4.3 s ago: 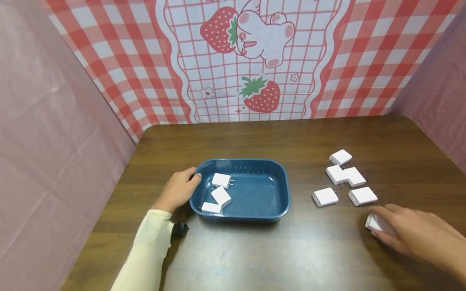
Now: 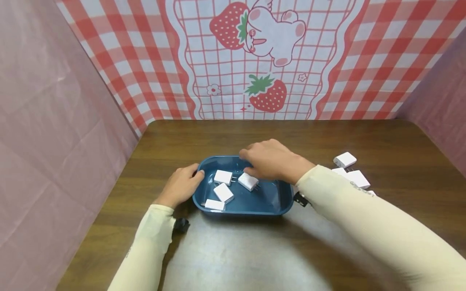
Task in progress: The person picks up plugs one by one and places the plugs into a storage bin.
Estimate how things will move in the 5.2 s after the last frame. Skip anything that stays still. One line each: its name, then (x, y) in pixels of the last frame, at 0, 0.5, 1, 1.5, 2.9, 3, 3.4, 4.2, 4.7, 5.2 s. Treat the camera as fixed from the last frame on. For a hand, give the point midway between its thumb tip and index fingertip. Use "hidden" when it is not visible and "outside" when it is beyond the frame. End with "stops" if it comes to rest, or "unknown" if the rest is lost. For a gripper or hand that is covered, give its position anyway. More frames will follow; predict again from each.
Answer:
right hand: (248, 164) (285, 153) (302, 164) (317, 181) (328, 200) stops

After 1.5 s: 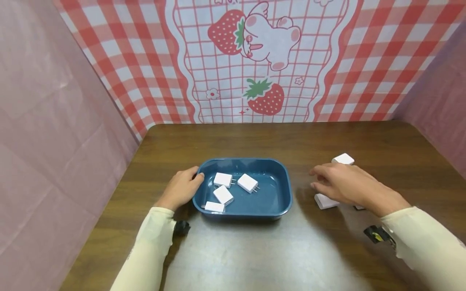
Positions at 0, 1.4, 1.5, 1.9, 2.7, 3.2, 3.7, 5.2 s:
white charger plug: (327, 200) (327, 200) (327, 200) (327, 199) (327, 197) (328, 200) (330, 199) (315, 177)
right hand: (314, 182) (326, 200) (326, 201) (328, 201) (326, 198) (325, 199) (328, 200) (315, 180)

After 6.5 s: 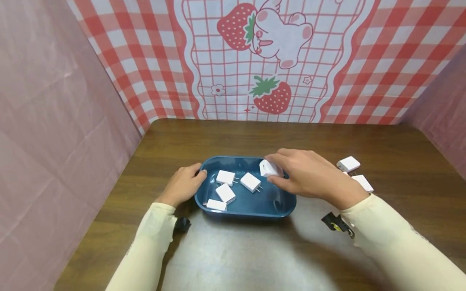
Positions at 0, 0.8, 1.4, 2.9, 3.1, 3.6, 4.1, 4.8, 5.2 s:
white charger plug: (270, 168) (245, 188) (239, 186) stops
right hand: (271, 172) (249, 191) (252, 186) (313, 185) (324, 187) (349, 197) (368, 203) (372, 206) (370, 203)

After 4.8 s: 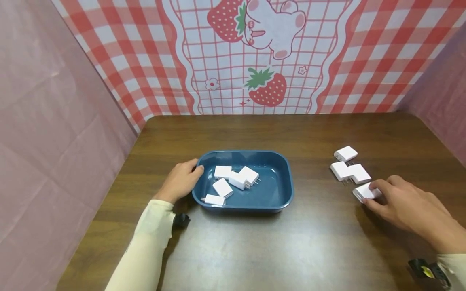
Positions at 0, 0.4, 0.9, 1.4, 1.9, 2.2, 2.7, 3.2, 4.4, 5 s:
white charger plug: (366, 192) (367, 192) (366, 191) (366, 192) (367, 191) (366, 188) (361, 189) (344, 193) (287, 207) (259, 194)
right hand: (370, 195) (367, 193) (364, 191) (364, 192) (364, 190) (363, 185) (359, 186) (345, 194) (285, 206) (258, 194)

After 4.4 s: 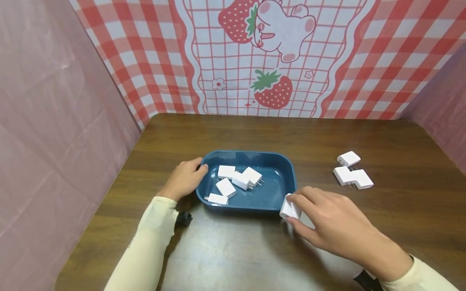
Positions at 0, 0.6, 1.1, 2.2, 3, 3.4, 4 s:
white charger plug: (292, 209) (264, 195) (248, 192) (243, 196) stops
right hand: (291, 208) (263, 195) (247, 193) (269, 181) (313, 179) (338, 179) (348, 176)

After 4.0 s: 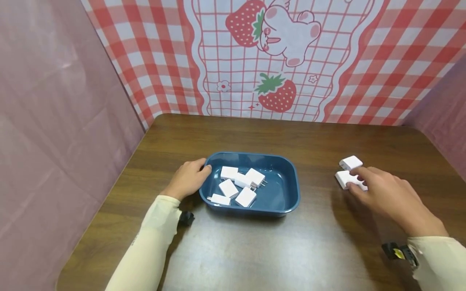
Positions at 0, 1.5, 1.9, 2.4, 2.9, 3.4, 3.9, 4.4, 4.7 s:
white charger plug: (345, 179) (345, 178) (344, 178) (345, 179) (345, 180) (345, 180) (344, 180) (338, 177) (332, 177)
right hand: (350, 179) (343, 176) (343, 177) (345, 178) (345, 179) (345, 179) (343, 178) (337, 177) (332, 176)

